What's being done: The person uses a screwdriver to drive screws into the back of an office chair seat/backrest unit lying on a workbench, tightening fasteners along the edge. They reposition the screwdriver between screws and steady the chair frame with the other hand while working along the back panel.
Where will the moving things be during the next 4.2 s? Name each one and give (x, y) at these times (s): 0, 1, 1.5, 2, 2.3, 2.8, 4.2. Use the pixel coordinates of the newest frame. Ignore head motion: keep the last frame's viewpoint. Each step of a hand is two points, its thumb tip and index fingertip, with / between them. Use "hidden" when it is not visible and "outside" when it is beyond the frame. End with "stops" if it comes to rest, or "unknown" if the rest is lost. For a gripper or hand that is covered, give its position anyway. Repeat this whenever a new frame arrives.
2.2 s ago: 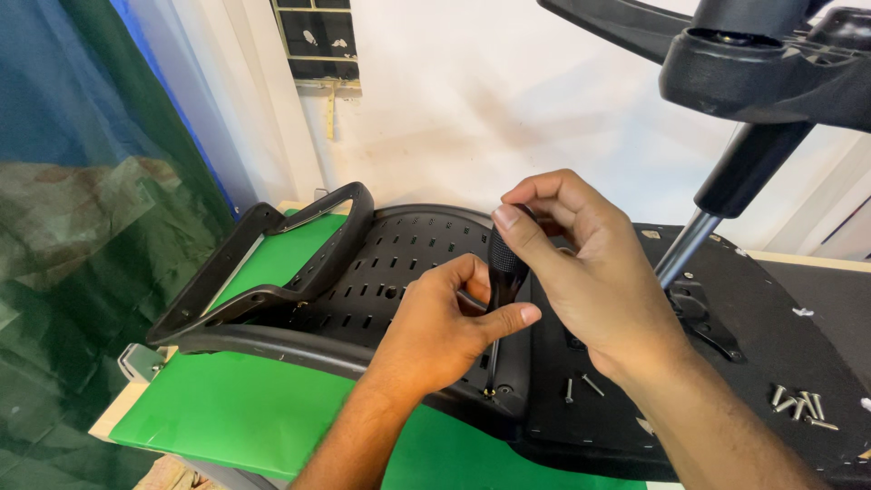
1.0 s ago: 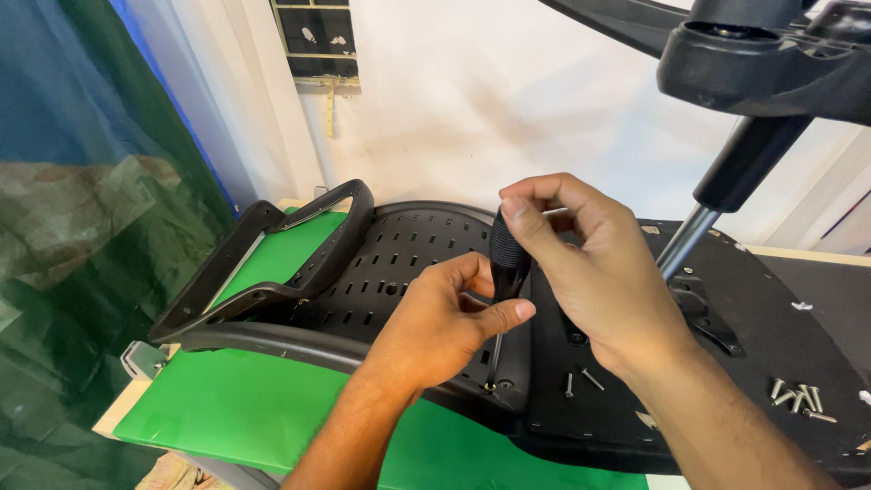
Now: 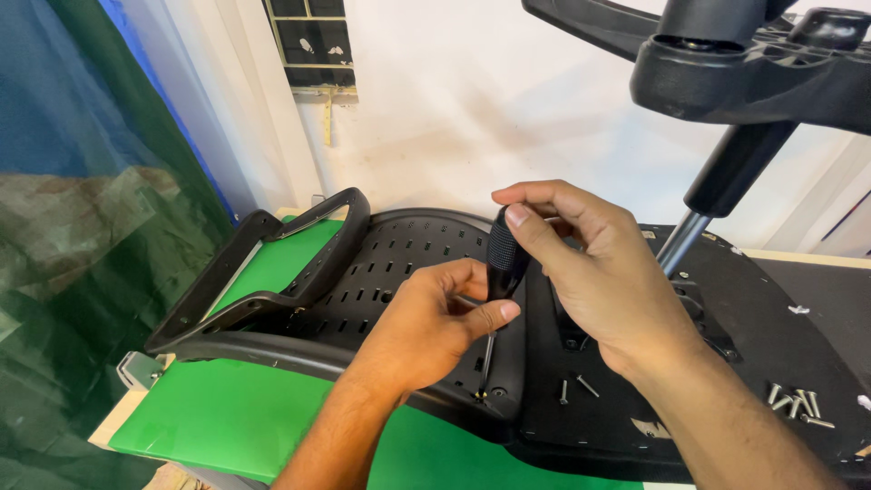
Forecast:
left hand: (516, 311)/(501, 312) (526, 309)/(476, 299) (512, 307)/(473, 300) (513, 295)/(502, 296) (515, 305)/(492, 306) (515, 302)/(512, 307) (516, 311)/(509, 316)
right hand: (511, 216)/(494, 209) (506, 213)/(502, 204) (507, 206)/(495, 198) (493, 211)/(480, 198) (504, 211)/(492, 205) (506, 211)/(490, 203) (496, 219)/(482, 208)

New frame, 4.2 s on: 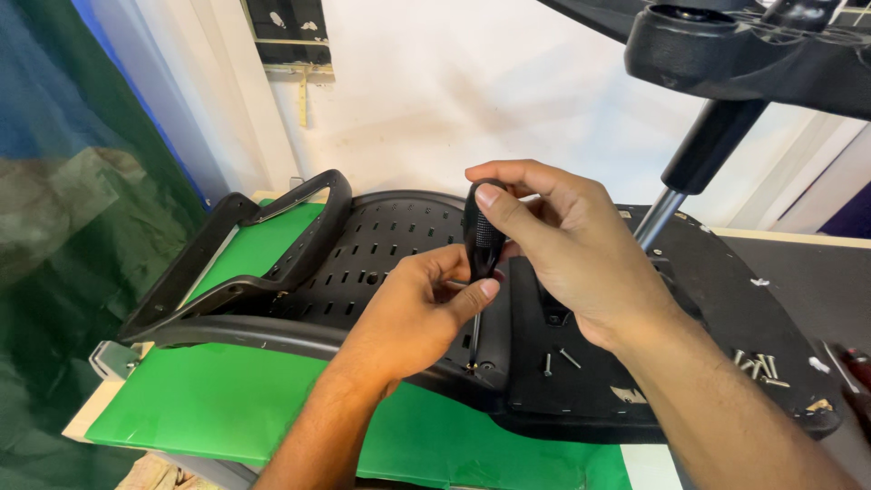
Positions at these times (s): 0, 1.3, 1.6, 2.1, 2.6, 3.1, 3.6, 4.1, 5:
black-handled screwdriver: (482, 259) (474, 256) (471, 257) (470, 253) (465, 248) (464, 248) (458, 242) stops
left hand: (499, 288)/(493, 294) (490, 279)/(479, 285) (495, 278)/(451, 294) (486, 278)/(475, 282) (477, 269)/(470, 272) (490, 276)/(442, 276) (484, 267)/(435, 272) (472, 271)/(459, 275) (486, 269)/(436, 269)
right hand: (479, 197)/(465, 188) (466, 186)/(464, 181) (456, 186)/(450, 183) (468, 180)/(464, 177) (457, 179)/(455, 174) (451, 182)/(450, 172) (456, 179)/(458, 168) (453, 179)/(447, 164) (453, 170)/(455, 165)

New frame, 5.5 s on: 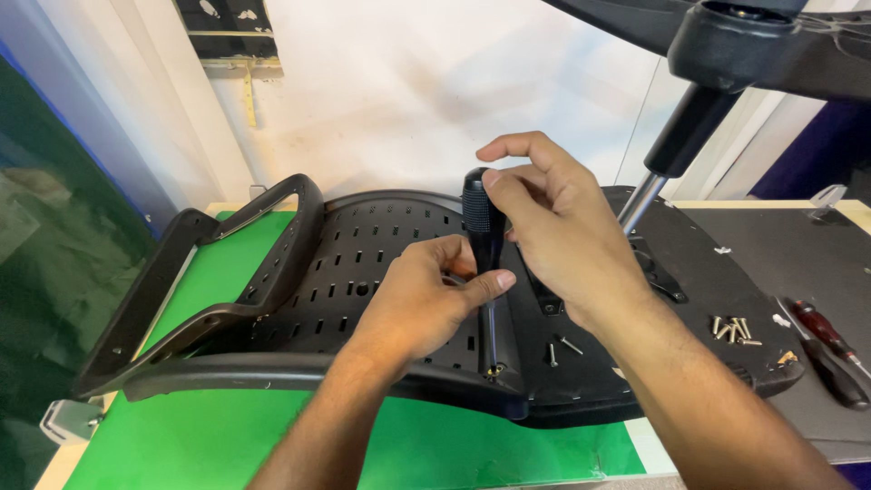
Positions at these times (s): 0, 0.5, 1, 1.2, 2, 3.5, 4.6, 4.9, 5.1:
left hand: (504, 284)/(457, 302) (494, 276)/(484, 254) (503, 290)/(454, 294) (496, 284)/(483, 278) (502, 291)/(460, 303) (513, 288)/(459, 299) (509, 291)/(460, 300) (504, 286)/(486, 289) (511, 289)/(467, 298)
right hand: (487, 179)/(476, 161) (473, 179)/(460, 169) (455, 192)/(456, 180) (461, 189)/(455, 182) (481, 188)/(463, 180) (472, 186)/(477, 172) (462, 195)/(460, 182) (481, 186)/(468, 166) (466, 187)/(464, 172)

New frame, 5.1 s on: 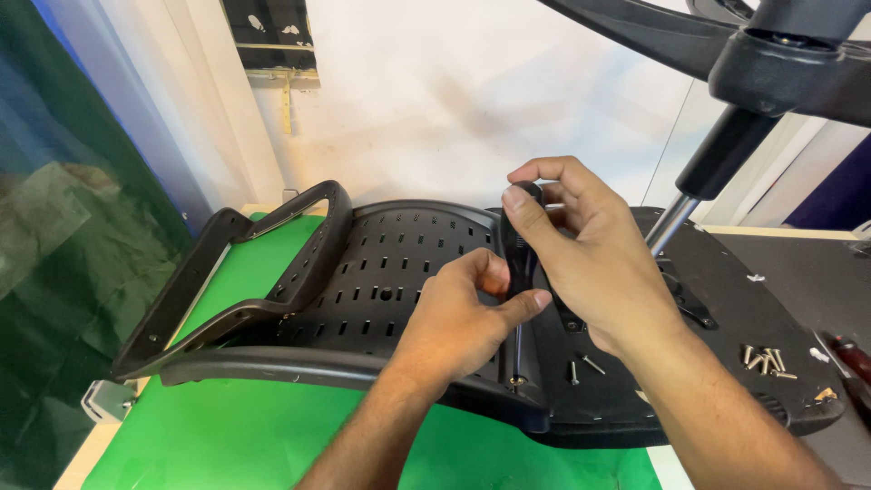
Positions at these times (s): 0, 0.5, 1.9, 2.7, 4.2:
left hand: (542, 298)/(498, 304) (539, 295)/(513, 291) (540, 292)/(506, 286) (531, 291)/(521, 301) (529, 291)/(507, 301)
right hand: (507, 195)/(504, 181) (519, 186)/(511, 180) (503, 196)/(501, 181) (506, 202)/(493, 194) (495, 191)/(486, 181)

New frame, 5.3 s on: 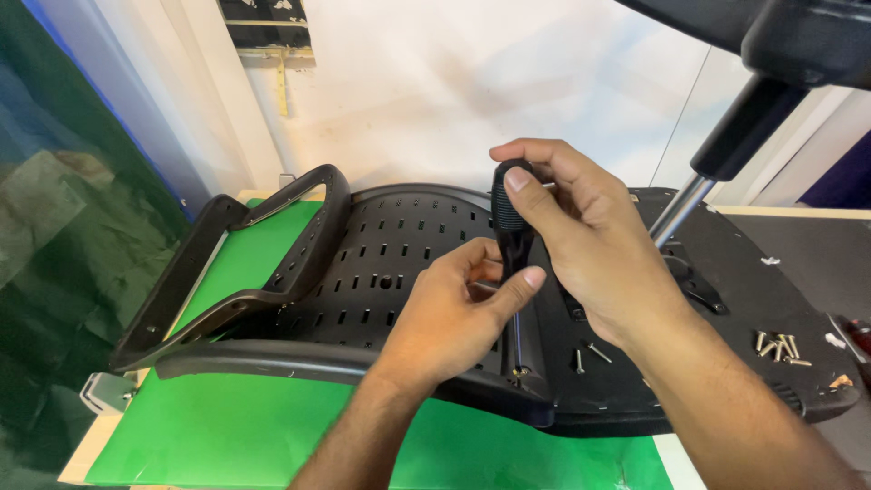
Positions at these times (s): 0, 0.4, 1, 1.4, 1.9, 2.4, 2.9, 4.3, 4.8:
left hand: (541, 275)/(510, 285) (550, 283)/(499, 299) (542, 276)/(503, 299) (541, 271)/(518, 295) (551, 282)/(499, 288) (543, 284)/(495, 294) (534, 283)/(525, 278) (543, 285)/(495, 291) (529, 284)/(521, 279)
right hand: (510, 176)/(490, 161) (505, 183)/(494, 167) (531, 166)/(500, 161) (516, 172)/(501, 164) (508, 171)/(505, 158) (521, 165)/(505, 158) (517, 170)/(500, 148) (508, 178)/(497, 162) (504, 182)/(489, 156)

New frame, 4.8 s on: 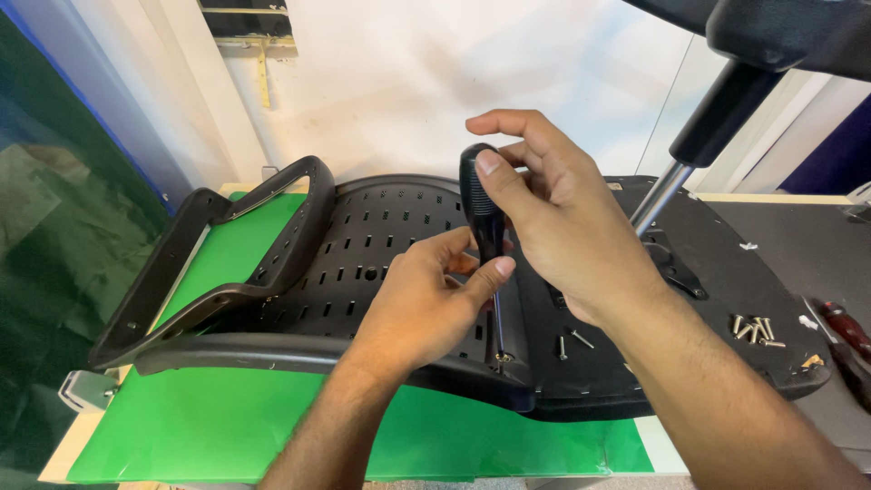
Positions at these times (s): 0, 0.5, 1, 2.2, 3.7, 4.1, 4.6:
left hand: (508, 267)/(500, 263) (515, 258)/(488, 273) (521, 266)/(480, 274) (510, 267)/(487, 276) (513, 263)/(476, 246) (503, 260)/(501, 259) (526, 264)/(481, 248)
right hand: (480, 164)/(466, 138) (469, 161)/(460, 144) (467, 161)/(461, 147) (490, 152)/(464, 132) (469, 177)/(465, 140) (482, 159)/(468, 132) (471, 179)/(480, 142)

